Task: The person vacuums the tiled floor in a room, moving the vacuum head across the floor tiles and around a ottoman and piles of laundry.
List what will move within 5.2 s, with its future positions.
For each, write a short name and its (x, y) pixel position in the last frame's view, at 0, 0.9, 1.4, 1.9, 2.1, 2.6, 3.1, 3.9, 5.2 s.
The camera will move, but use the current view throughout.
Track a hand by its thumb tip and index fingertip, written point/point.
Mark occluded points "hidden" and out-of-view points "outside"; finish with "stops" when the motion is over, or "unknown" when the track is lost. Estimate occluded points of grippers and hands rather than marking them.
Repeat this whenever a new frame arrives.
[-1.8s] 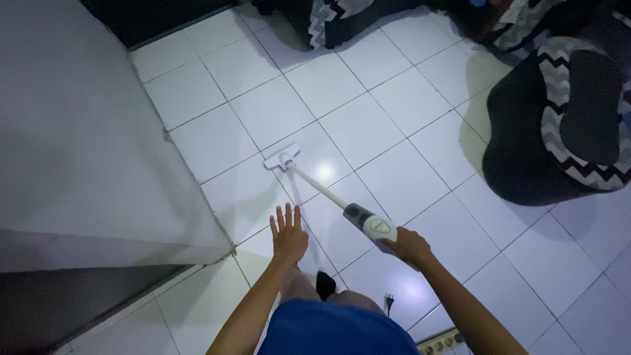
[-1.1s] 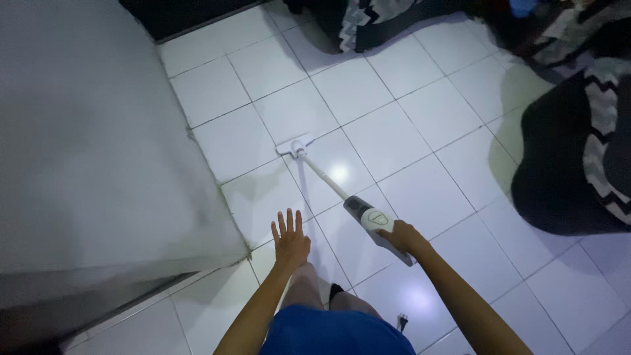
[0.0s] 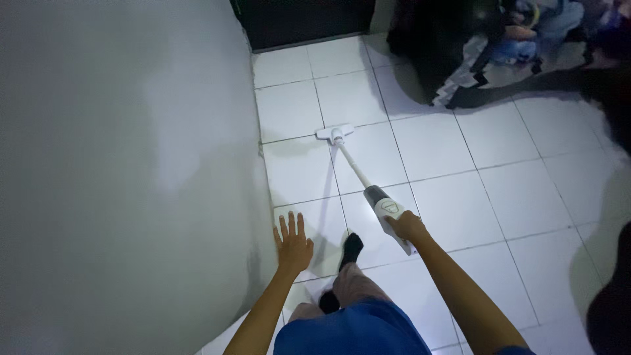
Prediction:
white stick vacuum cleaner: (371, 189) (407, 170) (445, 211) (424, 190) (423, 171) (419, 177) (435, 229) (484, 211) (568, 153)
left hand: (309, 241)/(298, 214) (339, 190)/(327, 170) (384, 183)/(379, 160) (374, 167)/(373, 145) (360, 155)/(361, 133) (360, 147)/(367, 125) (393, 158)/(406, 136) (431, 162)/(445, 141) (541, 106)/(564, 89)
right hand: (384, 219)/(400, 224) (436, 201)/(453, 205) (473, 258)/(486, 272) (435, 232)/(446, 249) (429, 205)/(439, 222) (422, 214)/(432, 233) (421, 262)/(418, 284) (463, 238)/(477, 239) (539, 165)/(551, 171)

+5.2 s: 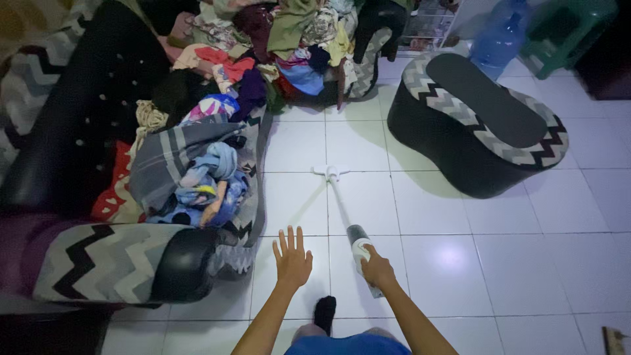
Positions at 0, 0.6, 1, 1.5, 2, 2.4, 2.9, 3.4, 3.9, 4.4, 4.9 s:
white stick vacuum cleaner: (353, 228) (349, 195) (357, 162) (349, 130) (336, 100) (345, 104) (376, 135) (379, 134) (372, 102) (369, 82) (386, 61)
left hand: (309, 253)/(297, 228) (297, 225)/(283, 202) (316, 185)/(303, 165) (320, 152)/(308, 134) (304, 126)/(296, 109) (309, 124)/(301, 108) (332, 141)/(326, 122) (345, 140)/(340, 121) (321, 115)/(316, 98) (313, 94)/(309, 79) (322, 78)/(315, 64)
right hand: (362, 260)/(366, 246) (358, 221)/(361, 210) (368, 187)/(369, 177) (359, 151)/(361, 143) (343, 118)/(346, 114) (356, 125)/(358, 118) (389, 161)/(393, 152) (388, 160)/(393, 153) (377, 123)/(383, 119) (370, 98)/(377, 97) (389, 77)/(395, 74)

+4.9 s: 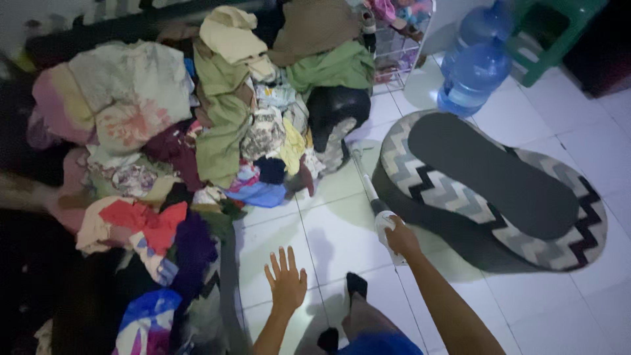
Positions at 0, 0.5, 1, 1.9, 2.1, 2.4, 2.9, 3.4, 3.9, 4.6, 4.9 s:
white stick vacuum cleaner: (376, 202) (379, 162) (378, 183) (357, 281) (365, 292) (384, 314) outside outside (362, 307) (359, 254) (372, 227)
left hand: (303, 271)/(288, 249) (315, 243)/(300, 223) (320, 234)/(307, 213) (292, 350)/(280, 321) (308, 353)/(295, 324) outside/(319, 340) outside outside outside/(392, 344) (401, 256)/(387, 221) (383, 253)/(365, 212)
right hand: (386, 229)/(391, 217) (388, 181)/(393, 171) (386, 208)/(392, 197) (370, 320)/(375, 300) (383, 333)/(387, 312) (407, 354)/(408, 332) outside outside (404, 345)/(395, 312) (401, 265)/(389, 250) (404, 237)/(390, 224)

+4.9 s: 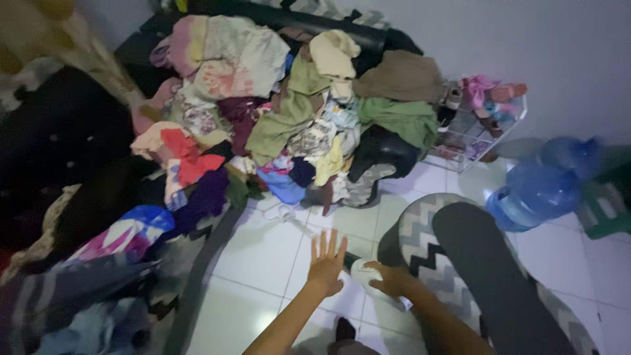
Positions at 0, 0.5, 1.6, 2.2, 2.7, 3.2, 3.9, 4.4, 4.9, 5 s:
white stick vacuum cleaner: (348, 259) (374, 218) (365, 119) (375, 111) (374, 107) (351, 132) (357, 141) stops
left hand: (339, 284)/(343, 237) (384, 232)/(381, 191) (370, 127)/(356, 98) (371, 109)/(358, 99) (374, 115)/(352, 99) (377, 126)/(343, 116) (367, 147)/(345, 147) stops
right hand: (372, 285)/(367, 267) (379, 223)/(373, 211) (388, 66)/(387, 63) (402, 45)/(402, 37) (396, 110)/(372, 103) (371, 132)/(357, 125) (370, 137)/(359, 133) stops

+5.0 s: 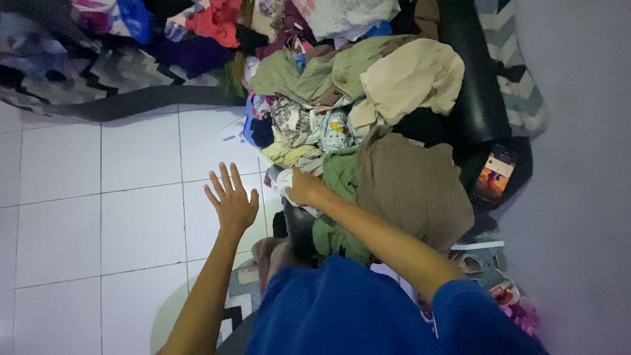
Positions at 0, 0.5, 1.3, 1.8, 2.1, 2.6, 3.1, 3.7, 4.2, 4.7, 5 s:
white stick vacuum cleaner: (277, 175) (278, 172) (201, 140) (186, 147) (168, 138) (180, 130) (202, 142) (101, 146) (107, 144) (108, 124) (101, 132)
left hand: (256, 191)/(230, 166) (246, 201)/(216, 178) (174, 174)/(144, 155) (133, 186)/(101, 172) (136, 190)/(105, 182) (204, 140)/(211, 155) (180, 141)/(187, 145) (82, 155)/(86, 159) (98, 163)/(99, 181) (113, 168)/(80, 176) (94, 176)/(62, 183)
right hand: (287, 189)/(300, 174) (297, 185)/(304, 169) (230, 155)/(237, 139) (222, 153)/(225, 137) (203, 137)/(205, 124) (222, 129)/(226, 117) (246, 127)/(252, 112) (158, 116)/(166, 111) (148, 107)/(167, 109) (152, 124)/(170, 124) (139, 134)/(159, 128)

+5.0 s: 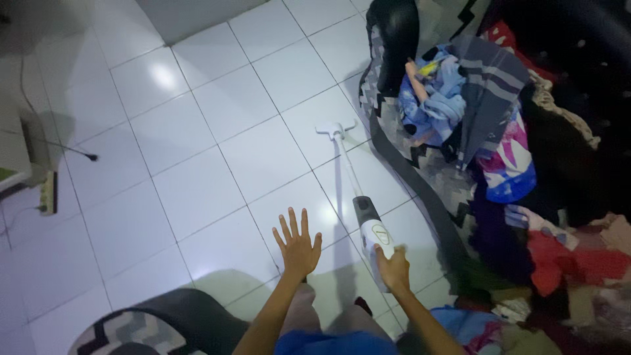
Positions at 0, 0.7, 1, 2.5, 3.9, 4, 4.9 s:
white stick vacuum cleaner: (362, 199) (327, 143) (325, 114) (248, 84) (237, 50) (243, 43) (316, 11)
left hand: (319, 235)/(302, 210) (264, 174)/(252, 145) (260, 132)/(253, 101) (196, 76)/(209, 54) outside outside outside
right hand: (376, 244)/(389, 251) (330, 170)/(343, 163) (328, 138)/(341, 131) (228, 110)/(245, 114) (211, 64)/(228, 77) (218, 56)/(235, 68) (295, 19)/(308, 31)

